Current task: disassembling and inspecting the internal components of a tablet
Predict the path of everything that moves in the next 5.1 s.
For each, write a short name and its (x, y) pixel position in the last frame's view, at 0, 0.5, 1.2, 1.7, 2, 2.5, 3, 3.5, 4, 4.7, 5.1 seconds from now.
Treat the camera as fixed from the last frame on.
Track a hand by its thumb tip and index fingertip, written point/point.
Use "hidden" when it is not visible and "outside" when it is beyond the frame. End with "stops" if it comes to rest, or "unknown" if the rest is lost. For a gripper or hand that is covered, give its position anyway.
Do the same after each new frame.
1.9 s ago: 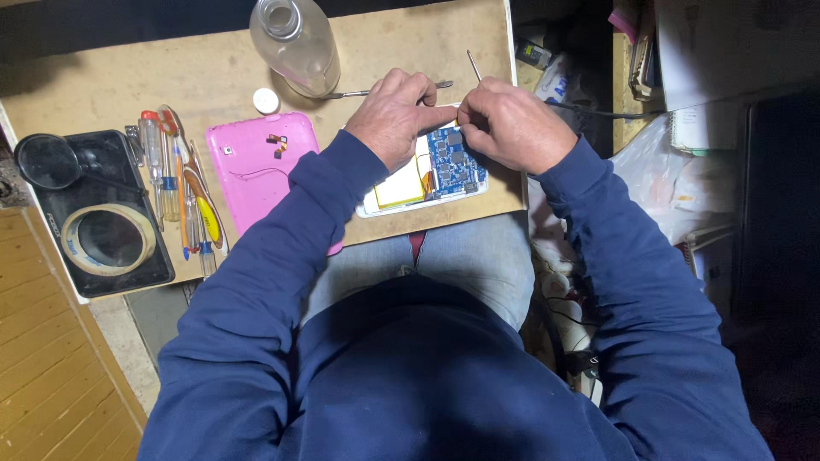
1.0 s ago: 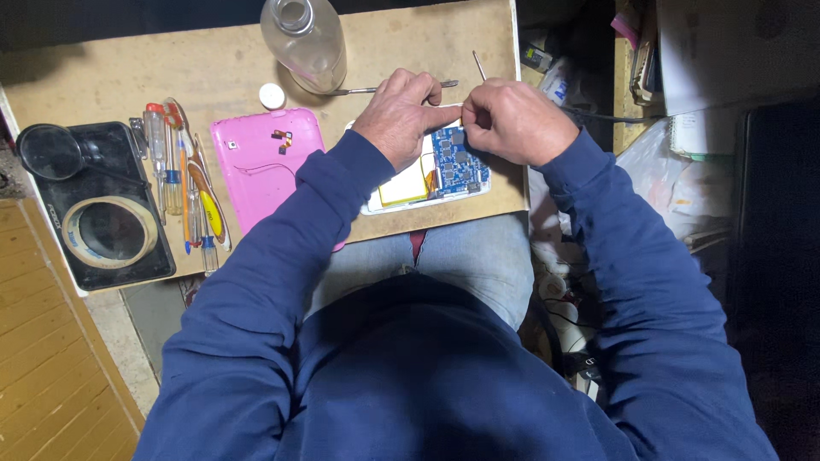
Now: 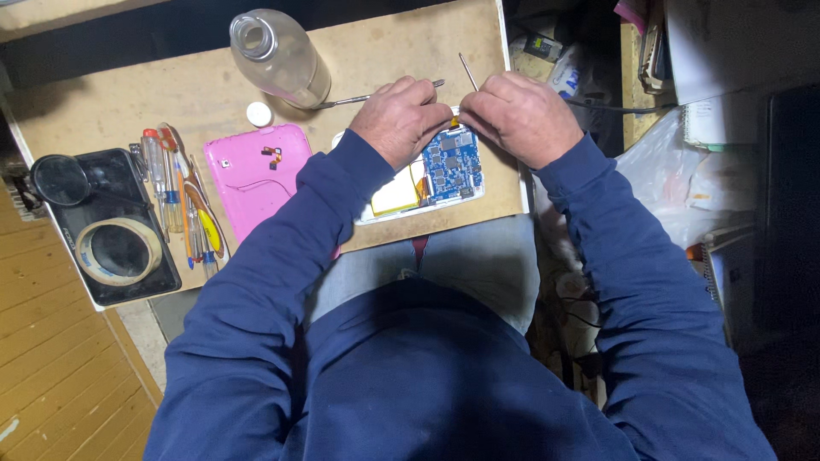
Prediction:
left hand: (451, 123)/(444, 120) (450, 113)/(439, 110) (442, 106)/(436, 105) (441, 116)/(435, 119) (438, 129)/(437, 126) (436, 128)/(440, 126) (435, 128)/(439, 127) (406, 177)/(403, 172) (415, 200)/(420, 188) (403, 203)/(418, 183) (421, 189)/(420, 182)
right hand: (460, 116)/(470, 105) (458, 122)/(465, 105) (463, 118)/(463, 104) (469, 125)/(456, 115) (469, 128)/(455, 115) (468, 127)/(451, 113) (470, 128)/(452, 113) (486, 170)/(478, 160) (439, 211)/(436, 204) (423, 224)/(415, 205) (440, 215)/(437, 200)

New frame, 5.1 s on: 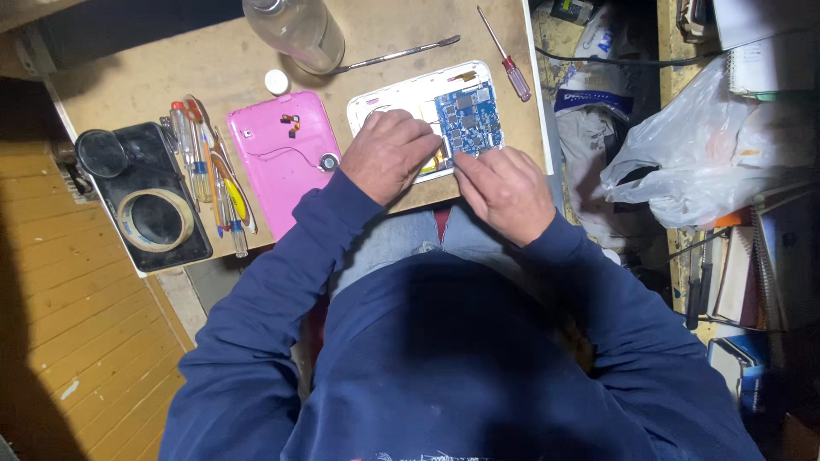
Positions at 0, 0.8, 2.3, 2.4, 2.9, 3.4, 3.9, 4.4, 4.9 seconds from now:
left hand: (437, 150)/(437, 143) (428, 161)/(443, 145) stops
right hand: (457, 175)/(454, 160) (453, 148)/(458, 144) (451, 140)/(464, 147) (452, 140)/(465, 147) (455, 138)/(465, 143) (452, 137)/(463, 142) (443, 141)/(463, 149) (448, 138)/(466, 148) (455, 134)/(463, 141)

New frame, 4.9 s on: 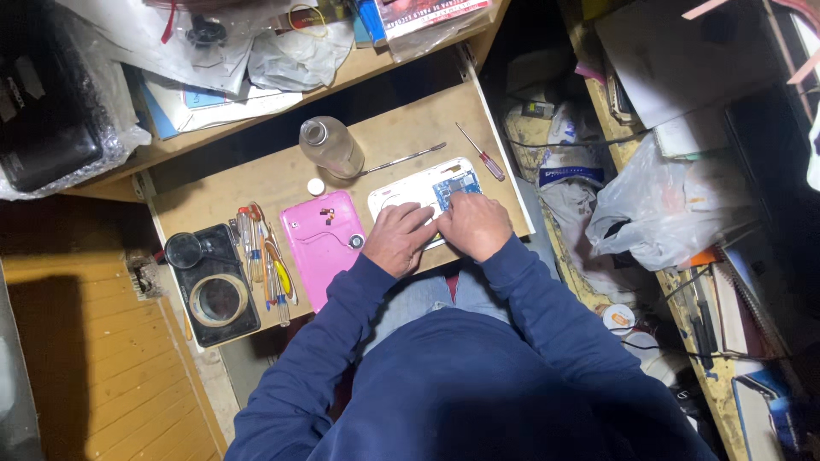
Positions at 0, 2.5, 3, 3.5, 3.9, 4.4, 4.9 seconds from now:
left hand: (430, 237)/(441, 224) (126, 196)/(128, 155) (138, 149)/(142, 96) (241, 213)/(245, 102) (388, 244)/(383, 204) (430, 247)/(433, 234) (436, 239)/(441, 222)

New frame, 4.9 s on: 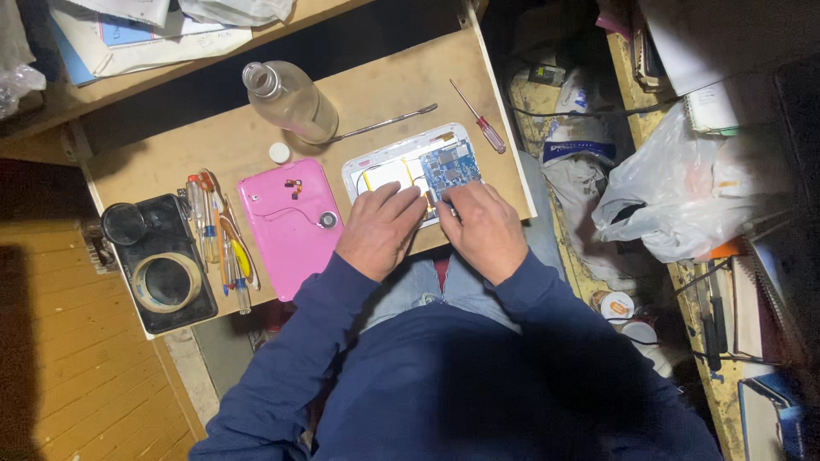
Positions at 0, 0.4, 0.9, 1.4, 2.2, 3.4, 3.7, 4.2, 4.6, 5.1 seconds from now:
metal spudger pry tool: (387, 123) (387, 123) (387, 123) (387, 123) (387, 123) (387, 123) (387, 123) (387, 123) (376, 127) (459, 126)
small red-handled screwdriver: (478, 117) (478, 117) (478, 117) (478, 117) (478, 117) (478, 117) (478, 117) (478, 117) (471, 117) (461, 116)
right hand: (440, 205)/(447, 199) (449, 201)/(452, 198) (436, 204)/(445, 203) (436, 199)/(448, 204) (434, 199)/(446, 206) (433, 194)/(446, 201) (436, 194)/(447, 200) (484, 146)/(498, 126) (410, 124)/(410, 114) (456, 148)/(461, 141)

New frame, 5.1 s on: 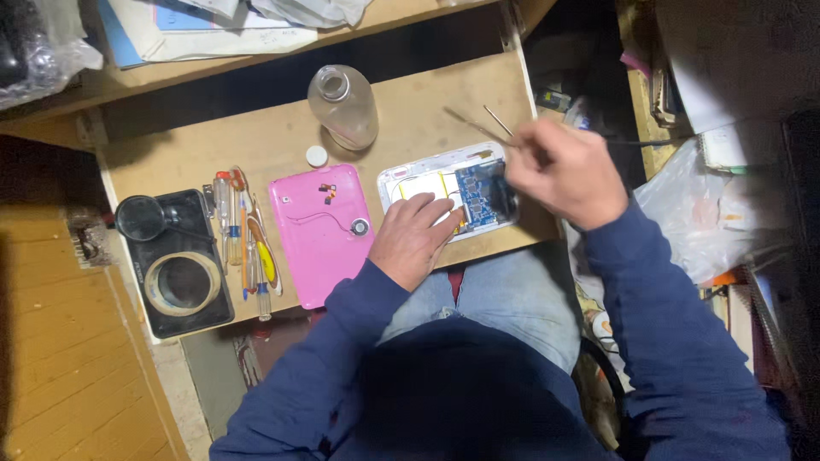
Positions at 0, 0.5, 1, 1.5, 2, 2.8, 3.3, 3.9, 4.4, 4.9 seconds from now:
metal spudger pry tool: (505, 142) (502, 265) (494, 272) (492, 271) (493, 270) (496, 270) (489, 271) (496, 267) (516, 259) (518, 258)
right hand: (504, 164)/(511, 158) (484, 247)/(476, 237) (477, 246)/(468, 238) (477, 246)/(467, 238) (478, 246)/(468, 239) (478, 243)/(468, 236) (477, 247)/(466, 238) (481, 241)/(470, 237) (500, 237)/(489, 234) (502, 235)/(492, 230)

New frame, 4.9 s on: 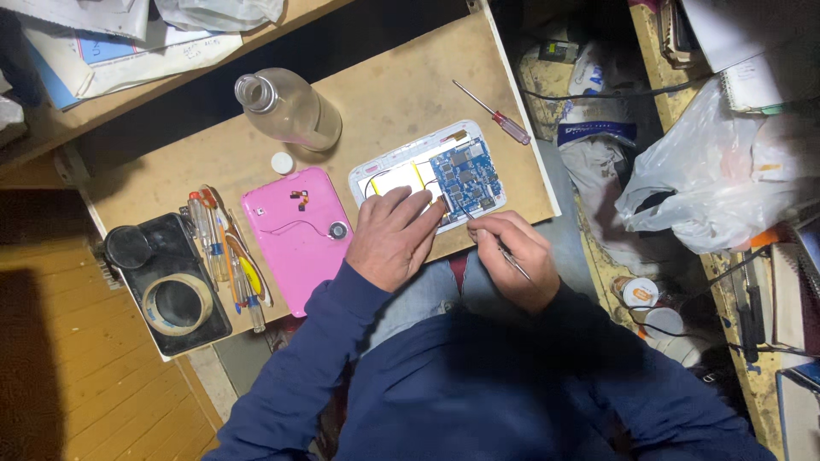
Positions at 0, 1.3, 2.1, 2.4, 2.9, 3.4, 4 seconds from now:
metal spudger pry tool: (501, 251) (496, 242) (519, 242) (510, 242) (505, 252) (489, 264) (502, 260)
left hand: (439, 228)/(445, 205) (442, 218)/(434, 203) (440, 223)/(432, 208) (437, 221)/(435, 204) (436, 226)/(437, 214) stops
right hand: (480, 228)/(468, 224) (479, 231)/(465, 228) (488, 223)/(473, 222) (483, 224)/(469, 222) (478, 233)/(464, 231) (463, 248)/(453, 245) (471, 246)/(459, 242)

